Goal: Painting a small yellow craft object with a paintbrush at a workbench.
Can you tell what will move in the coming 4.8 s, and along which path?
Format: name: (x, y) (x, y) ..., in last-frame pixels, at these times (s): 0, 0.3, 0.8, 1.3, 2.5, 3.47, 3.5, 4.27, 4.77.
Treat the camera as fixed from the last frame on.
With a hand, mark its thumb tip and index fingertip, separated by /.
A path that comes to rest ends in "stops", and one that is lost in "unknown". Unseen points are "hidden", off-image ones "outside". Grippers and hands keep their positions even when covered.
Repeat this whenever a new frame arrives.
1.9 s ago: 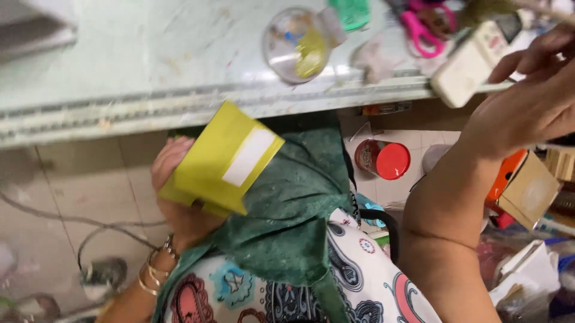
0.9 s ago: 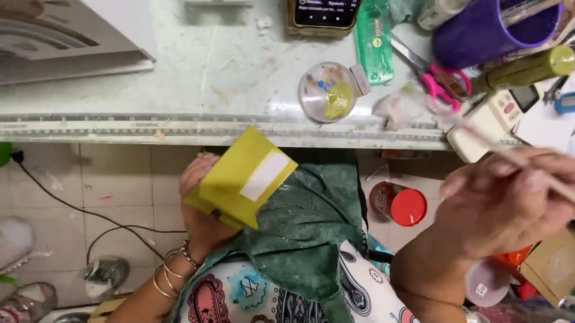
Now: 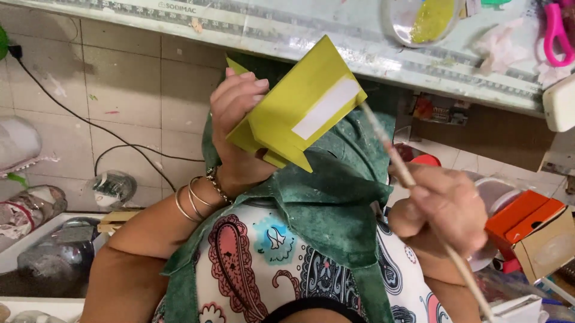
long wooden paintbrush: (425, 206) (443, 223) (410, 226) (438, 196) (450, 191) (446, 184) (449, 175) (439, 212) (465, 150)
left hand: (287, 120)/(260, 100) (290, 125)/(261, 100) (289, 119)/(258, 95) (286, 114)/(260, 97) (292, 119)/(262, 97) (290, 115)/(264, 98) (291, 115)/(265, 98) (299, 127)/(267, 97) (294, 123)/(267, 98)
right hand: (416, 194)/(419, 199) (405, 210)/(399, 215) (393, 198)/(396, 210) (434, 184)/(440, 193) (438, 180)/(429, 178) (431, 172)/(427, 177) (440, 168)/(443, 172) (433, 202)/(422, 201) (456, 167)/(479, 149)

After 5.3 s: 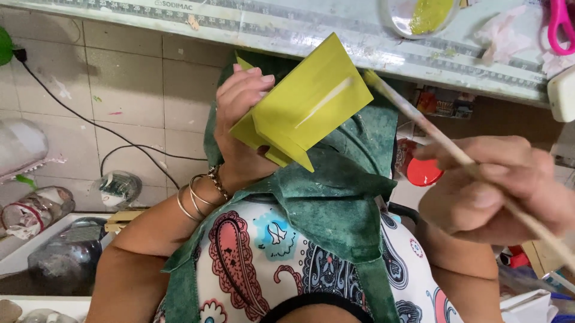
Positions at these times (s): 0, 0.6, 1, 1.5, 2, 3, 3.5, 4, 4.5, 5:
long wooden paintbrush: (472, 167) (545, 94) outside hidden hidden outside (570, 57) (536, 52) (432, 189) (461, 152)
left hand: (293, 121)/(265, 95) (300, 138)/(262, 90) (303, 144)/(264, 84) (331, 144)/(306, 76) (304, 139)/(269, 87) (300, 128)/(269, 79) (301, 130)/(271, 80) (300, 131)/(271, 83) (298, 114)/(279, 93) (304, 114)/(279, 95)
right hand: (483, 174)/(469, 176) (568, 117)/(553, 111) outside outside outside (574, 57)/(569, 55) outside/(574, 49) (572, 56)/(557, 53) (426, 198)/(425, 194) (488, 170)/(471, 167)

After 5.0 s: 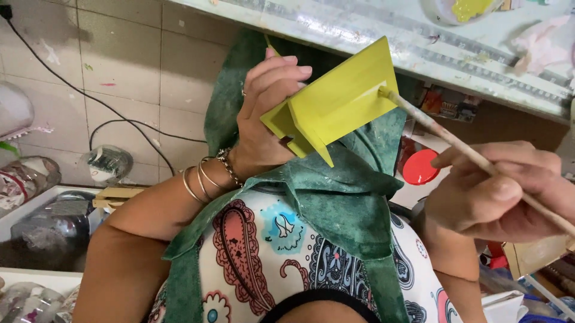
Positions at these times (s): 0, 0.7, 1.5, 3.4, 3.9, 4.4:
long wooden paintbrush: (481, 161) (461, 211) (460, 216) (453, 212) (452, 224) (458, 216)
right hand: (508, 182)/(488, 177) (449, 182)/(497, 222) (435, 192)/(475, 199) (443, 200)/(525, 219) (427, 208)/(522, 234) (503, 229)/(535, 238)

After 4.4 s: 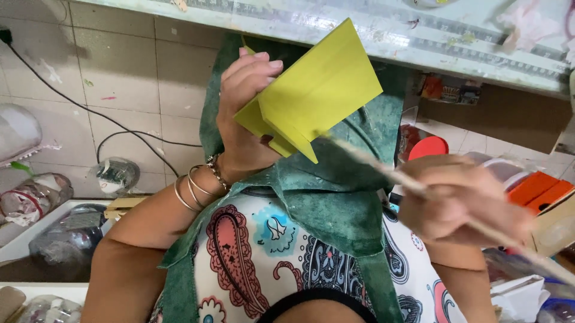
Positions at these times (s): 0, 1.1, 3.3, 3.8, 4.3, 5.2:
long wooden paintbrush: (449, 207) (566, 7) (446, 194) (457, 172) (545, 106) (542, 0)
right hand: (497, 217)/(527, 226) outside (443, 174)/(478, 192) (446, 217)/(452, 177) outside/(540, 127) outside/(559, 36)

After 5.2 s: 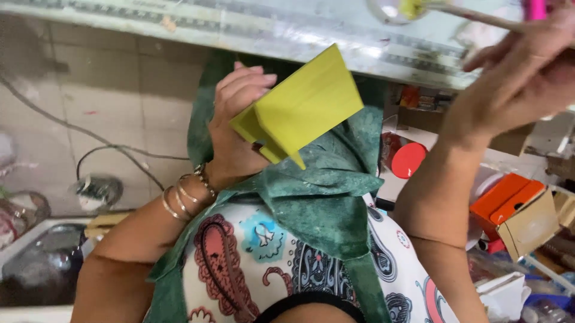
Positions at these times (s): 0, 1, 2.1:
long wooden paintbrush: (494, 20) (405, 173) (447, 148)
right hand: (555, 31)/(511, 50) (378, 157)/(384, 158) (437, 134)/(440, 144)

